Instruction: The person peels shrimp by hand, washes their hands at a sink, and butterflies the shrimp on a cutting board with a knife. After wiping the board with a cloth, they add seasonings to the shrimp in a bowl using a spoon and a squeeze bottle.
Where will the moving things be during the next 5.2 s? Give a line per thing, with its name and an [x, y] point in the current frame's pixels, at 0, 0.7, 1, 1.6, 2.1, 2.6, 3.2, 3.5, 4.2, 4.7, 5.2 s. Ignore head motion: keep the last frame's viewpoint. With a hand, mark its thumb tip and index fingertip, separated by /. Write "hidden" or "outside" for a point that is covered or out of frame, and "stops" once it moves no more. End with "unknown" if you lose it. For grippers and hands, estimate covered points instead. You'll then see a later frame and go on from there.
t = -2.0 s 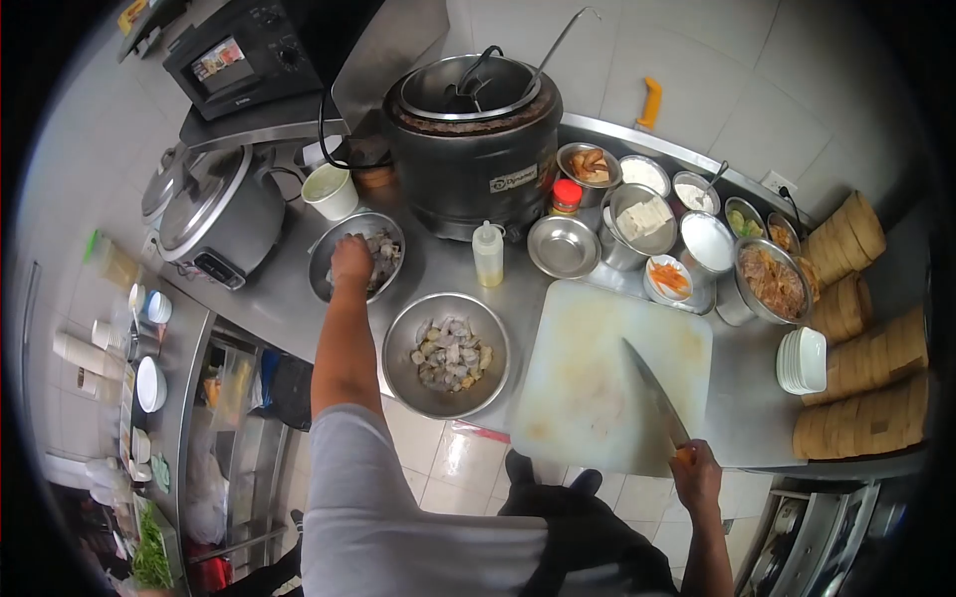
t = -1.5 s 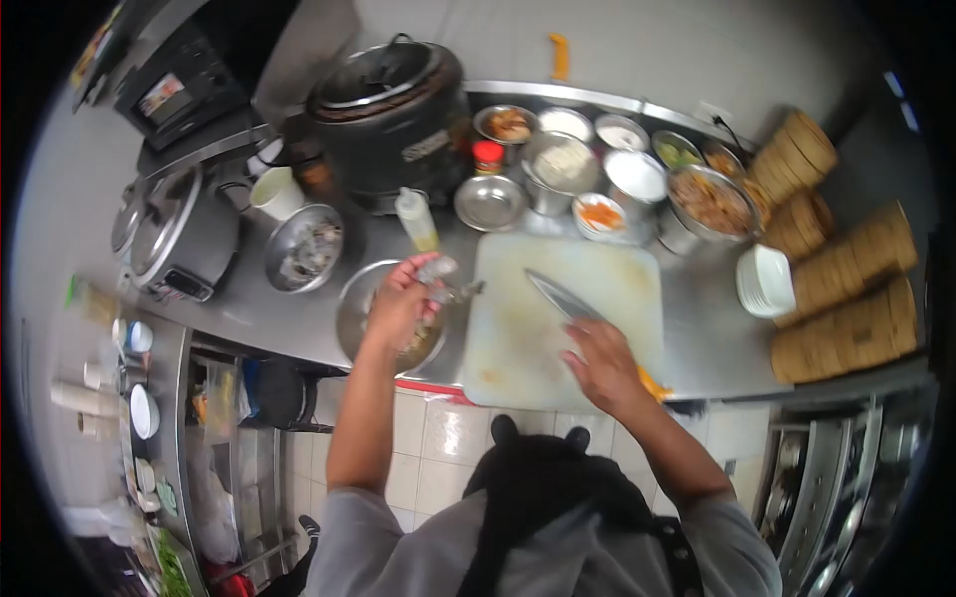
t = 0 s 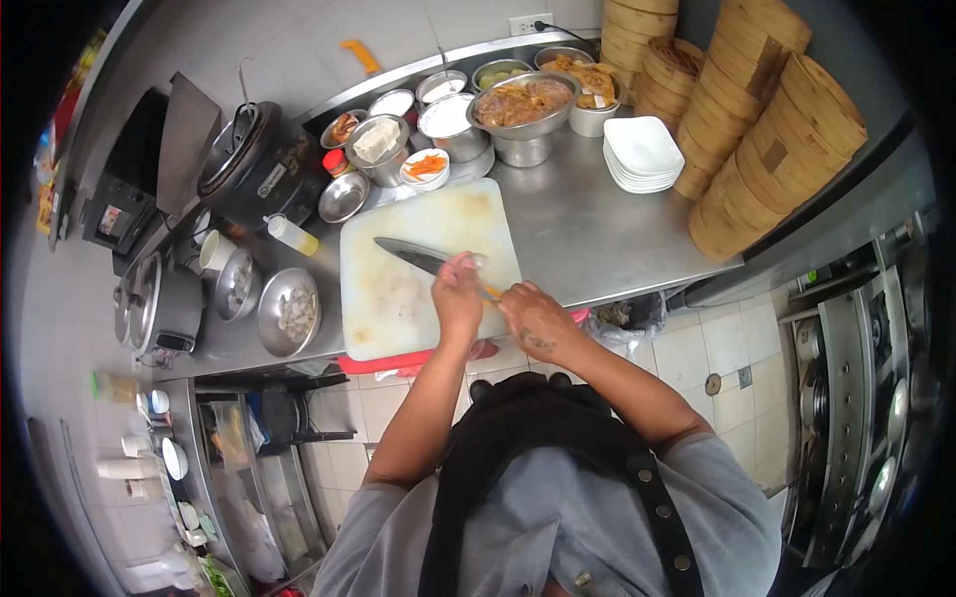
chef's knife with orange handle: [436, 264] [436, 264] [420, 266] [405, 314] [400, 310] [402, 327] [411, 319] [425, 276] [448, 265] [423, 268] [454, 272]
raw shrimp: [475, 264] [388, 295] [392, 306] [387, 312] [386, 312] [384, 330] [381, 329] [397, 296] [259, 289] hidden hidden
left hand: [465, 254]/[469, 250] [381, 303]/[377, 293] [389, 319]/[383, 303] [390, 313]/[385, 305] [389, 316]/[382, 306] [386, 328]/[379, 324] [382, 326]/[372, 320] [397, 299]/[389, 287] [268, 285]/[260, 283] [232, 293]/[230, 292] [232, 287]/[226, 285]
right hand: [505, 308]/[509, 304] [548, 328]/[552, 316] [473, 297]/[467, 277] [454, 324]/[468, 318] [441, 324]/[452, 319] [444, 333]/[458, 326] [438, 327]/[453, 325] [449, 302]/[469, 306] [463, 290]/[482, 301] [435, 296]/[448, 306] [465, 309]/[479, 313]

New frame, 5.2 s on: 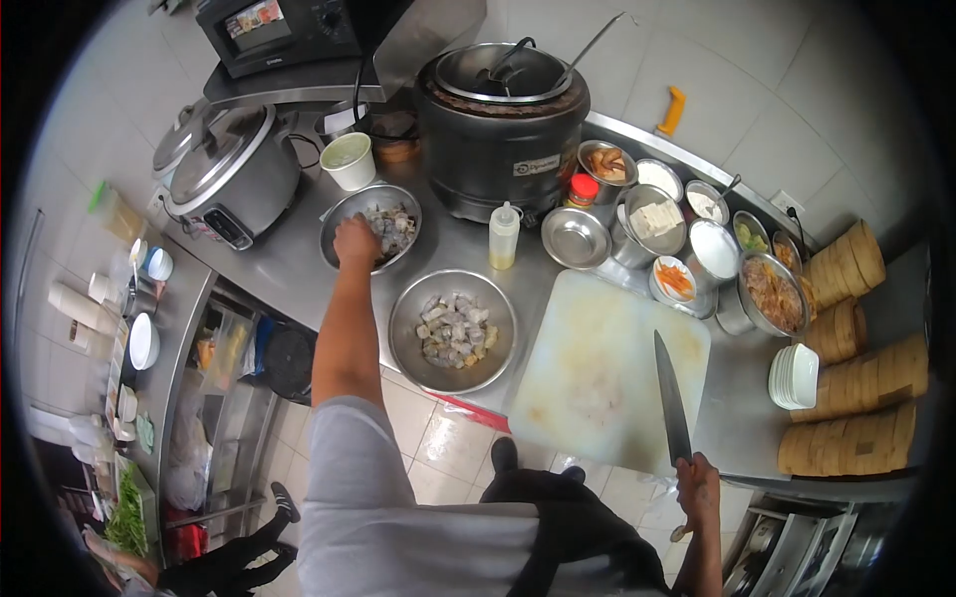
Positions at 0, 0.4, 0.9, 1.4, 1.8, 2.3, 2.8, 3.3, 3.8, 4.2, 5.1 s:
chef's knife with orange handle: [675, 416] [647, 389] [651, 394] [651, 394] [651, 394] [651, 394] [651, 394] [652, 389] [651, 447] [626, 432] [614, 436]
raw shrimp: hidden [425, 250] [649, 428] [670, 445] [668, 444] [633, 417] [602, 403] [613, 413] [608, 420] [606, 416] [592, 426]
left hand: [368, 230]/[358, 221] [432, 241]/[424, 232] [659, 413]/[645, 402] [673, 429]/[657, 419] [671, 431]/[656, 421] [644, 409]/[634, 404] [607, 409]/[599, 392] [605, 422]/[612, 408] [607, 420]/[611, 411] [604, 419]/[606, 412] [590, 425]/[589, 420]
right hand: [680, 462]/[684, 468] [661, 435]/[674, 419] [655, 470]/[661, 457] [673, 476]/[677, 471] [673, 475]/[673, 472] [675, 478]/[674, 476] [698, 489]/[698, 490] [676, 433]/[680, 419] [683, 484]/[689, 481] [656, 468]/[660, 467] [647, 471]/[653, 469]

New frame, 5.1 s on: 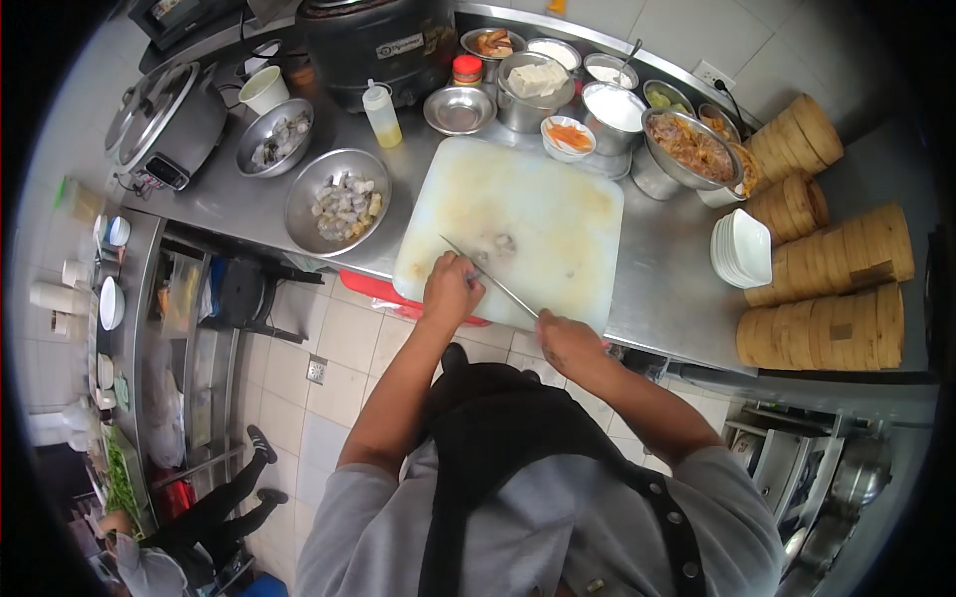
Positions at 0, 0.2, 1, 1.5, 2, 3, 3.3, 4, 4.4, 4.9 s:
chef's knife with orange handle: [506, 291] [514, 286] [619, 275] [606, 268] [596, 246] [554, 252] [551, 249] [544, 246] stops
raw shrimp: [474, 276] [472, 276] hidden hidden [308, 174] hidden hidden hidden hidden hidden
raw shrimp: hidden hidden hidden hidden hidden hidden [283, 122] [576, 300] [624, 330] [636, 335]
left hand: [472, 276]/[468, 269] [471, 274]/[467, 263] [505, 245]/[507, 232] [506, 258]/[507, 253] [321, 157]/[311, 150] [293, 139]/[287, 129] [284, 121]/[279, 113] [574, 301]/[582, 287] [630, 332]/[632, 324] [638, 336]/[640, 327]
right hand: [542, 326]/[553, 326] [546, 304]/[553, 310] [623, 311]/[626, 329] [606, 302]/[611, 322] [592, 283]/[600, 302] [564, 282]/[583, 262] [567, 274]/[583, 257] [593, 294]/[570, 300] [641, 330]/[620, 336] [657, 348]/[642, 363]

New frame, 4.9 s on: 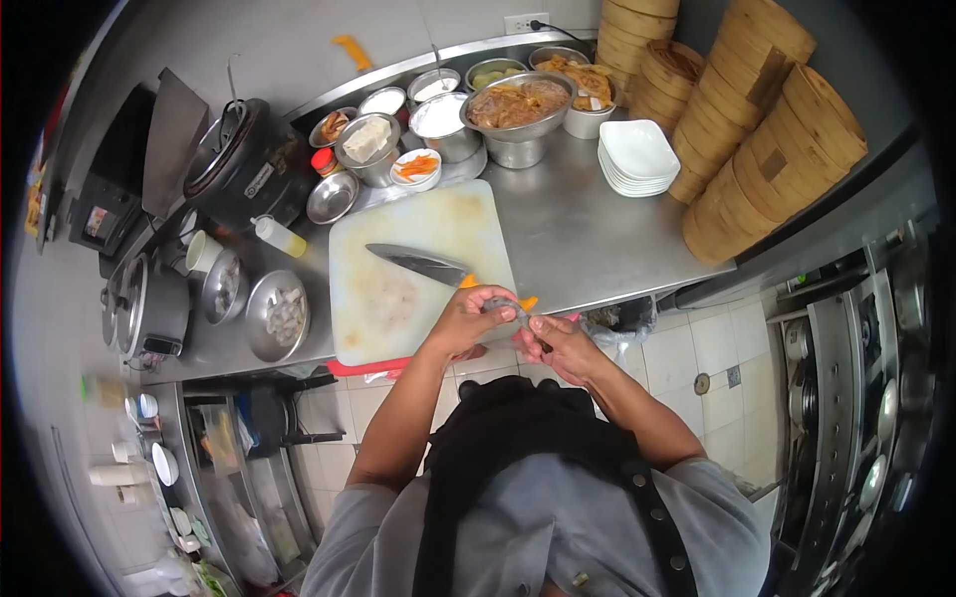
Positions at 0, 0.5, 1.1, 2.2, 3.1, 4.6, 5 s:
chef's knife with orange handle: [444, 270] [444, 270] [444, 270] [416, 308] [413, 322] [460, 284] [459, 279]
raw shrimp: [509, 309] [404, 282] [383, 307] [378, 321] [375, 327] [254, 303] hidden
left hand: [513, 308]/[517, 299] [417, 278]/[418, 269] [385, 322]/[380, 308] [379, 321]/[373, 313] [377, 326]/[367, 321] [257, 301]/[249, 298] [202, 312]/[202, 313]
right hand: [534, 311]/[528, 332] [558, 361]/[563, 376] [489, 314]/[483, 287] [430, 326]/[443, 321] [426, 337]/[441, 331] [466, 312]/[488, 310] [466, 313]/[478, 289]

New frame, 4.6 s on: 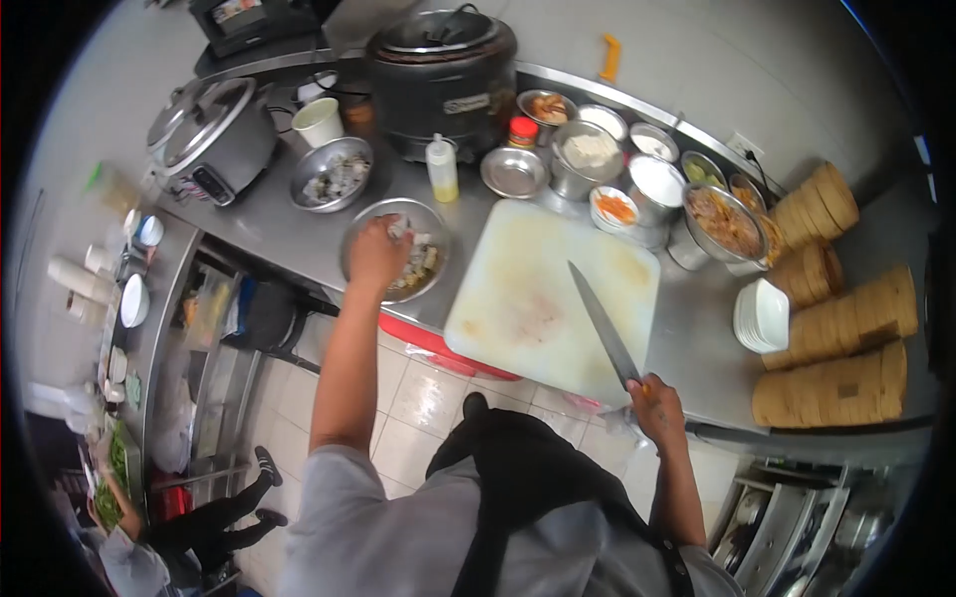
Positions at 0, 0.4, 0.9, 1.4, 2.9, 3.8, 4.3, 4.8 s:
chef's knife with orange handle: [614, 343] [608, 335] [581, 325] [557, 294] [604, 330] stops
raw shrimp: hidden hidden hidden [299, 132] [667, 393] [646, 391] [633, 392] [532, 323]
left hand: [406, 229]/[393, 217] [301, 186]/[299, 186] [324, 174]/[315, 173] [299, 134]/[295, 129] [670, 399]/[672, 391] [648, 394]/[647, 388] [638, 394]/[639, 386] [531, 324]/[532, 309]
right hand: [632, 382]/[643, 387] [622, 378]/[642, 364] [596, 360]/[619, 341] [568, 318]/[580, 308] [681, 398]/[664, 414] [660, 407]/[650, 419] [650, 410]/[642, 419] [662, 446]/[665, 447]

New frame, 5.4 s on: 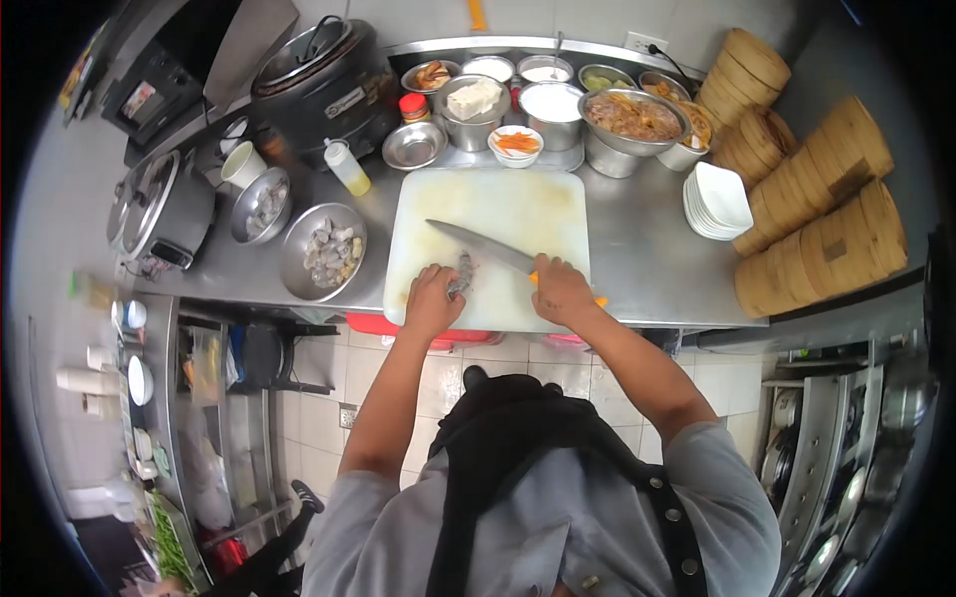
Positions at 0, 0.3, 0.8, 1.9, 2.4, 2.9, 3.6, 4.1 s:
chef's knife with orange handle: [506, 255] [498, 286] [474, 282] [472, 295] [522, 252] [577, 227] [604, 265] [501, 238]
raw shrimp: [463, 273] [461, 282] [458, 286] [442, 306] [462, 282] [483, 259] [384, 225] hidden
left hand: [454, 290]/[455, 274] [460, 290]/[456, 274] [458, 293]/[455, 279] [445, 298]/[436, 290] [485, 277]/[475, 261] [484, 261]/[482, 246] [397, 228]/[384, 208] [303, 284]/[295, 290]
right hand: [542, 284]/[546, 269] [539, 312]/[552, 309] [516, 312]/[525, 312] [503, 308]/[514, 311] [549, 280]/[561, 295] [592, 263]/[600, 280] [618, 305]/[625, 312] [537, 272]/[550, 240]

